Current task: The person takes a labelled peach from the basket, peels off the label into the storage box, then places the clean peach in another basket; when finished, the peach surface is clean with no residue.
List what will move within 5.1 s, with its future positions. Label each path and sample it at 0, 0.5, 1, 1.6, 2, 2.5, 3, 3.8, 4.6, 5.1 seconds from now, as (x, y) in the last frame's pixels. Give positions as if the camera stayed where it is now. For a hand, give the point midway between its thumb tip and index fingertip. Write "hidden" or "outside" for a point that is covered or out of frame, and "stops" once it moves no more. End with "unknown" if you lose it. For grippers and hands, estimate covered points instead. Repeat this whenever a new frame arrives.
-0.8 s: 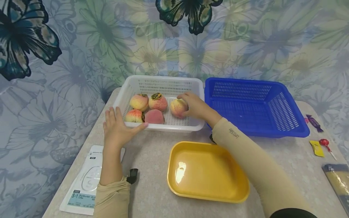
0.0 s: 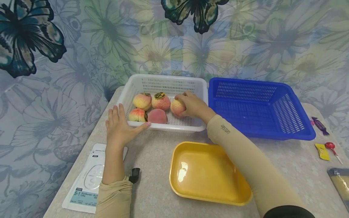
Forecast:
yellow-pink peach: (178, 107) (179, 109) (179, 110) (179, 103) (182, 101) (192, 103) (198, 110) (199, 121) stops
round black-and-gold label with white back: hidden hidden (183, 108) (186, 102) (188, 100) (199, 103) (208, 110) (210, 120) (214, 123) (216, 119)
right hand: (172, 107) (173, 110) (171, 110) (171, 102) (174, 100) (183, 104) (190, 110) (197, 120) (202, 124) (208, 119)

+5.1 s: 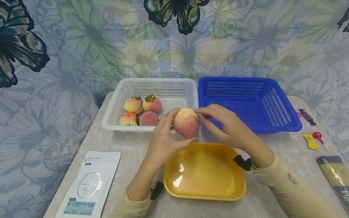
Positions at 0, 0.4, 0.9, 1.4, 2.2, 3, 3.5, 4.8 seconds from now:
yellow-pink peach: (187, 123) (186, 123) (181, 120) (181, 120) (180, 120) (184, 121) (192, 118) (247, 99)
round black-and-gold label with white back: (201, 118) (206, 116) (221, 139) (212, 160) (207, 162) (209, 164) stops
left hand: (184, 124) (183, 124) (178, 121) (177, 121) (177, 121) (181, 122) (190, 119) (243, 98)
right hand: (195, 119) (205, 117) (222, 139) (209, 159) (207, 163) (214, 155) (259, 124) (281, 117)

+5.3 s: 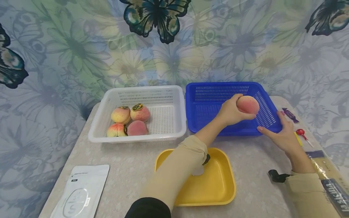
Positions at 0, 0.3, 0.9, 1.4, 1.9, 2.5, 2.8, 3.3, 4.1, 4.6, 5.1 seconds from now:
yellow-pink peach: (248, 107) (251, 109) (253, 113) (253, 118) (253, 118) (253, 118) (248, 119) stops
left hand: (245, 105) (248, 108) (249, 114) (248, 118) (251, 118) (252, 113) (265, 102) (277, 94) (129, 115) (104, 125) (102, 128)
right hand: (266, 118) (265, 119) (265, 119) (265, 119) (265, 119) (265, 118) (264, 119) (265, 119) (266, 120) (246, 109) (189, 107)

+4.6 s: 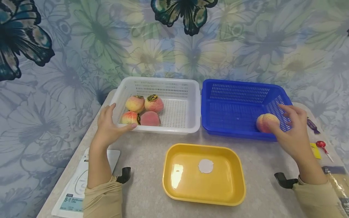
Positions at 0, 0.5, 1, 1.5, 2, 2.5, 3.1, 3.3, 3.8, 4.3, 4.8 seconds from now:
pink peach: (150, 119) (150, 119) (150, 119) (150, 119) (150, 119) (149, 119) (148, 119) (149, 118) (152, 114) (155, 108) (163, 110)
round black-and-gold label with white back: hidden hidden hidden hidden hidden hidden (157, 117) (157, 116) (159, 112) (164, 108) (173, 109)
right hand: (267, 113) (208, 105) (160, 112) (148, 115) (145, 117) (145, 117) (144, 116) (145, 116) (146, 112) (148, 107) (155, 107)

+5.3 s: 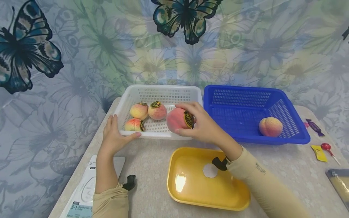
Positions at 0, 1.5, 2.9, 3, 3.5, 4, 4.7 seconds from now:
pink peach: (179, 121) (181, 127) stops
round black-and-gold label with white back: (189, 119) (192, 127) (213, 129) (218, 133) (222, 172) (219, 186) (222, 188)
left hand: (122, 123) (173, 119) (170, 118) stops
right hand: (171, 119) (180, 127) (211, 127) (215, 131) (218, 168) (214, 185) (217, 184)

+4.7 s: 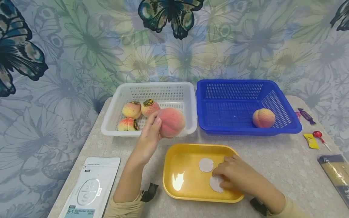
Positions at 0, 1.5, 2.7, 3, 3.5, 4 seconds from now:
pink peach: (171, 122) (217, 111) (249, 102) (247, 103) (249, 107) (247, 109)
left hand: (160, 115) (212, 99) (249, 101) (245, 103) (245, 107) (243, 110)
right hand: (212, 179) (279, 121) stops

